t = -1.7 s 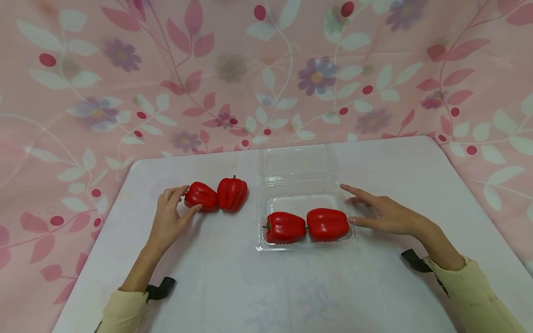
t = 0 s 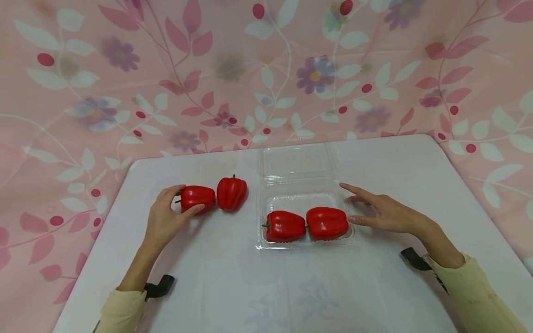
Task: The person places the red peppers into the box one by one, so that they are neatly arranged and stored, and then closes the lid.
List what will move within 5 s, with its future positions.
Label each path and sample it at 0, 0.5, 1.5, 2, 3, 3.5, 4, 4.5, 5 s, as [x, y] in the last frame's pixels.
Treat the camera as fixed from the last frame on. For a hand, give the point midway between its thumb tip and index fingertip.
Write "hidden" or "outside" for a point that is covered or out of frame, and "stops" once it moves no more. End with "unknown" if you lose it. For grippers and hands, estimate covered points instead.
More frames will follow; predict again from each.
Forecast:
red bell pepper: [198, 199] [195, 194] [225, 192] [246, 188] [288, 189] [300, 189] [307, 192] [316, 193] [318, 193]
left hand: [190, 197] [185, 194] [218, 193] [238, 188] [282, 189] [296, 188] [304, 191] [311, 192] [314, 194]

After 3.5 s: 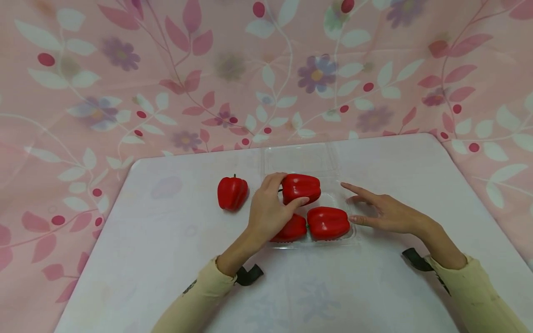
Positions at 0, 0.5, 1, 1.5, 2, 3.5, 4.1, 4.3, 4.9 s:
red bell pepper: [301, 189] [308, 191] [317, 193] stops
left hand: [297, 188] [304, 191] [312, 192] [315, 194] [318, 195] [300, 198] [282, 197] [276, 196] [262, 193]

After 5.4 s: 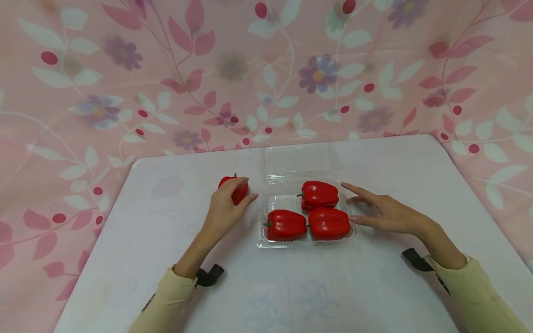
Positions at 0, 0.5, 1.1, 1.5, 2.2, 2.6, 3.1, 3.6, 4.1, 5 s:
left hand: [251, 189] [239, 186] [230, 183] [226, 183] [224, 185] [226, 186] [227, 186] [228, 190] stops

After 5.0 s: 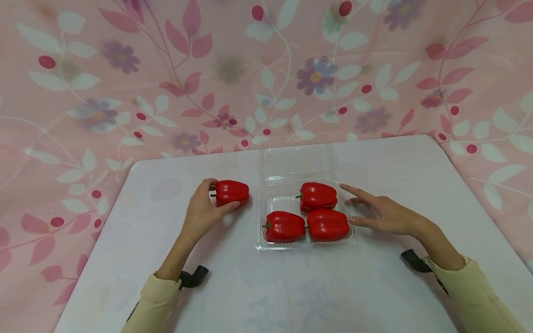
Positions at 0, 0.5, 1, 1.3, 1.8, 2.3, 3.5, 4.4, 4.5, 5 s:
red bell pepper: [232, 193] [238, 188] [247, 188] [255, 189] [265, 189] [275, 190] [281, 193] stops
left hand: [225, 194] [231, 186] [239, 186] [247, 187] [258, 188] [269, 190] [278, 194] stops

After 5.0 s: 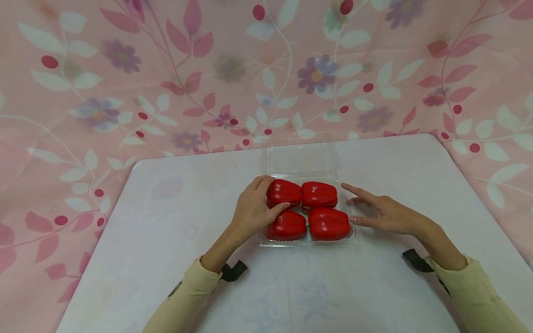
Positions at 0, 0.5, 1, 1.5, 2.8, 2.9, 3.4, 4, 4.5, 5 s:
clear plastic hinged box lid: [300, 161] [300, 161] [300, 161] [300, 161] [300, 161] [300, 161] [299, 160] [297, 150] [297, 142] [299, 157]
left hand: [281, 194] [281, 195] [281, 194] [271, 190] [255, 170] [255, 170] [255, 168] [256, 164] [254, 168] [253, 177]
right hand: [346, 205] [346, 205] [346, 205] [347, 200] [340, 159] [339, 159] [336, 159] [338, 153] [339, 160] [341, 170]

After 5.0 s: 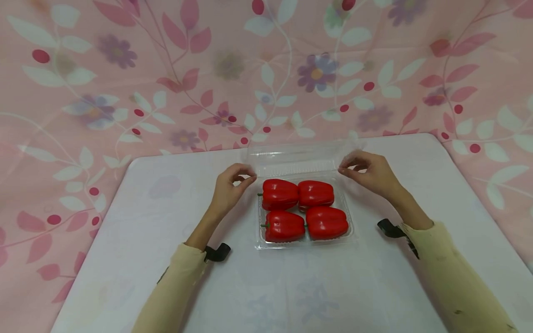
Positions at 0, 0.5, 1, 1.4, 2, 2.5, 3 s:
clear plastic hinged box lid: [298, 157] [302, 187] [304, 201] [305, 205] stops
left hand: [252, 176] [251, 188] [250, 204] [249, 219] [250, 228] [255, 237] [257, 241]
right hand: [341, 170] [346, 182] [348, 192] [350, 197] [353, 214] [351, 221] [351, 222]

